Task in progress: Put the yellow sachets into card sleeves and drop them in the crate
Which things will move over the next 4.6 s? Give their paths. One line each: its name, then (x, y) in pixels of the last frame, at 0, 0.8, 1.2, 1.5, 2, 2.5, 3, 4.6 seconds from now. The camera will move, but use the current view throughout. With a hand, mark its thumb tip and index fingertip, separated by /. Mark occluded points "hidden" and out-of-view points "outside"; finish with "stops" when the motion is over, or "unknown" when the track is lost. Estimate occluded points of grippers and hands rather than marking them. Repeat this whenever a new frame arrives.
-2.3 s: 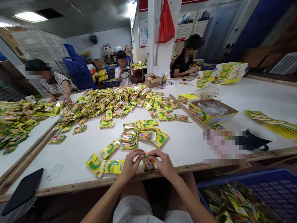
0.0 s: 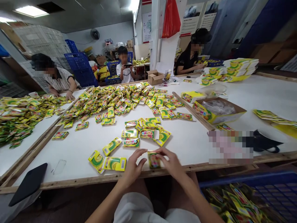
yellow-green card packet: (115, 164) (143, 156) (142, 161) (142, 161) (142, 160) (208, 183) hidden hidden
yellow-green card packet: (112, 146) (112, 146) (112, 146) (112, 146) (112, 146) (113, 144) (140, 157) hidden
left hand: (143, 158)/(145, 150) (133, 156)/(135, 151) (140, 156)/(140, 153) (140, 152)/(140, 149) (140, 151)/(141, 150) (117, 148)/(112, 139) (139, 155)/(136, 146) (103, 159)/(95, 151)
right hand: (161, 154)/(159, 153) (145, 150)/(147, 143) (145, 154)/(143, 152) (143, 150)/(142, 149) (142, 149)/(142, 151) (199, 161)/(199, 160) (145, 153)/(145, 147) (191, 157)/(191, 154)

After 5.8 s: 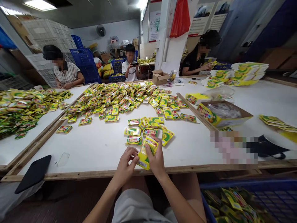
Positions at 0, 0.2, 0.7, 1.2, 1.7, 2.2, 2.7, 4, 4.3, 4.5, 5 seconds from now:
yellow-green card packet: (147, 153) (147, 153) (151, 152) (152, 151) (149, 146) (142, 150) (143, 156) (137, 159) (167, 159) hidden hidden
yellow-green card packet: (134, 141) (134, 141) (134, 141) (134, 141) (134, 141) (134, 141) (134, 141) (134, 141) (134, 141) (135, 141) (142, 155)
left hand: (139, 156)/(138, 159) (141, 157)/(139, 159) (146, 155)/(142, 159) (145, 155)/(141, 158) (149, 159)/(145, 145) (141, 152)/(140, 148) (142, 159)/(137, 146) (136, 151)/(138, 149) (131, 143)/(129, 141) (129, 142)/(128, 141) (138, 152)/(137, 146)
right hand: (147, 144)/(151, 138) (146, 145)/(149, 139) (151, 136)/(146, 141) (146, 142)/(145, 143) (149, 139)/(146, 139) (144, 147)/(149, 140) (144, 152)/(143, 148) (138, 149)/(136, 150) (169, 153)/(166, 152) (200, 162)/(198, 161) (147, 152)/(146, 146)

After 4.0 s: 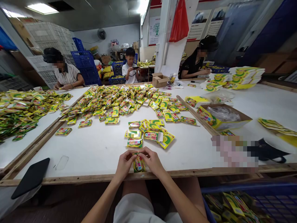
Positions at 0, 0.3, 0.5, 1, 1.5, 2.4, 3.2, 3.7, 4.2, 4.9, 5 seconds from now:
yellow-green card packet: (139, 162) (171, 164) hidden hidden hidden hidden hidden hidden hidden hidden hidden
yellow-green card packet: (135, 143) (135, 143) (135, 143) (144, 158) (147, 160) (204, 182) hidden hidden hidden hidden hidden
yellow-green card packet: (133, 134) (133, 134) (133, 134) (133, 134) (133, 134) (133, 134) (141, 148) (145, 161) (143, 162) (185, 171) (210, 183)
left hand: (138, 154)/(139, 152) (132, 146)/(130, 143) (130, 145)/(129, 144) (139, 155)/(139, 149) (144, 153)/(144, 149) (133, 141)/(134, 131) (140, 150)/(139, 146) (143, 156)/(142, 152) (142, 154)/(142, 153) (148, 144)/(150, 138) (152, 141)/(156, 132)
right hand: (139, 152)/(137, 153) (171, 156)/(168, 156) (202, 166)/(200, 165) (148, 155)/(148, 149) (149, 151)/(147, 148) (196, 167)/(193, 164) (145, 154)/(142, 146) (147, 153)/(146, 151) (145, 152)/(143, 152) (183, 161)/(180, 161) (205, 169)/(203, 169)

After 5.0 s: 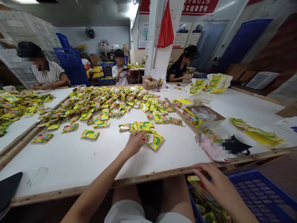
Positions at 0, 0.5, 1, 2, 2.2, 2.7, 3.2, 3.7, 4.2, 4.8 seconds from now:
yellow-green card packet: (146, 138) (136, 158) (134, 165) (135, 166) (136, 167) hidden hidden hidden hidden hidden
yellow-green card packet: hidden hidden hidden hidden hidden (141, 126) (135, 163) (133, 164) (131, 167) (136, 166)
left hand: (142, 145)/(146, 135) (140, 161)/(133, 149) (132, 162)/(129, 153) (132, 154)/(133, 155) (133, 159)/(135, 157) (141, 131)/(146, 126) (135, 155)/(131, 146) (132, 162)/(132, 154) (129, 159)/(129, 157) (131, 159)/(132, 156)
right hand: (190, 169)/(188, 169) (141, 159)/(143, 154) (140, 159)/(139, 153) (136, 153)/(135, 155) (138, 158)/(136, 158) (191, 170)/(188, 168) (139, 159)/(141, 153) (137, 156)/(135, 158) (132, 157)/(130, 158) (143, 158)/(140, 158)

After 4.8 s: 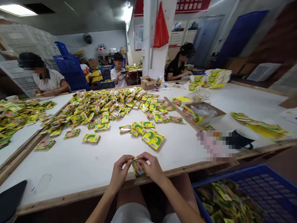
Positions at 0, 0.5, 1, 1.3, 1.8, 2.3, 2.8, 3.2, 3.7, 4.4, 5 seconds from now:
yellow-green card packet: (156, 142) (155, 138) (139, 160) (136, 165) (133, 168) (135, 168) hidden hidden hidden hidden hidden
bunch of yellow-green card packets: hidden hidden hidden hidden hidden hidden (105, 114) (103, 116) (105, 124) (128, 139) (132, 140)
left hand: (132, 160)/(134, 156) (162, 143)/(159, 135) (138, 159)/(136, 149) (135, 159)/(135, 155) (131, 158)/(131, 158) (130, 160)/(132, 157) (83, 116)/(81, 114) (79, 109)/(74, 110) (93, 116)/(91, 115) (122, 133)/(120, 126) (118, 161)/(119, 157)
right hand: (144, 158)/(142, 159) (182, 165)/(181, 166) (145, 156)/(145, 150) (140, 156)/(139, 157) (133, 156)/(133, 159) (139, 158)/(137, 160) (150, 127)/(151, 124) (116, 105)/(120, 103) (113, 120)/(113, 114) (141, 138)/(138, 128) (146, 159)/(143, 156)

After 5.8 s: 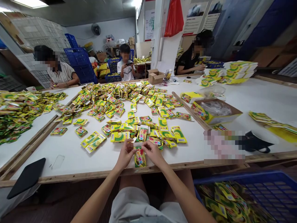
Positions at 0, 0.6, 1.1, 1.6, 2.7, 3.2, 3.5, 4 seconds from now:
yellow-green card packet: (140, 157) (140, 157) (172, 164) hidden hidden hidden hidden hidden
yellow-green card packet: (120, 137) (120, 137) (120, 136) (137, 153) (135, 157) (195, 175) hidden hidden
yellow-green card packet: (155, 142) (155, 142) (155, 142) (155, 142) (155, 142) (155, 142) (154, 142) (137, 154)
left hand: (138, 148)/(136, 142) (138, 146)/(138, 147) (127, 144)/(127, 135) (138, 153)/(133, 145) (133, 147)/(134, 147) (130, 153)/(130, 148) (141, 156)/(141, 155) (134, 152)/(130, 143)
right hand: (142, 146)/(142, 146) (141, 145)/(140, 147) (169, 152)/(167, 153) (143, 151)/(143, 146) (137, 146)/(136, 148) (179, 154)/(178, 156) (154, 147)/(152, 139) (144, 154)/(143, 146)

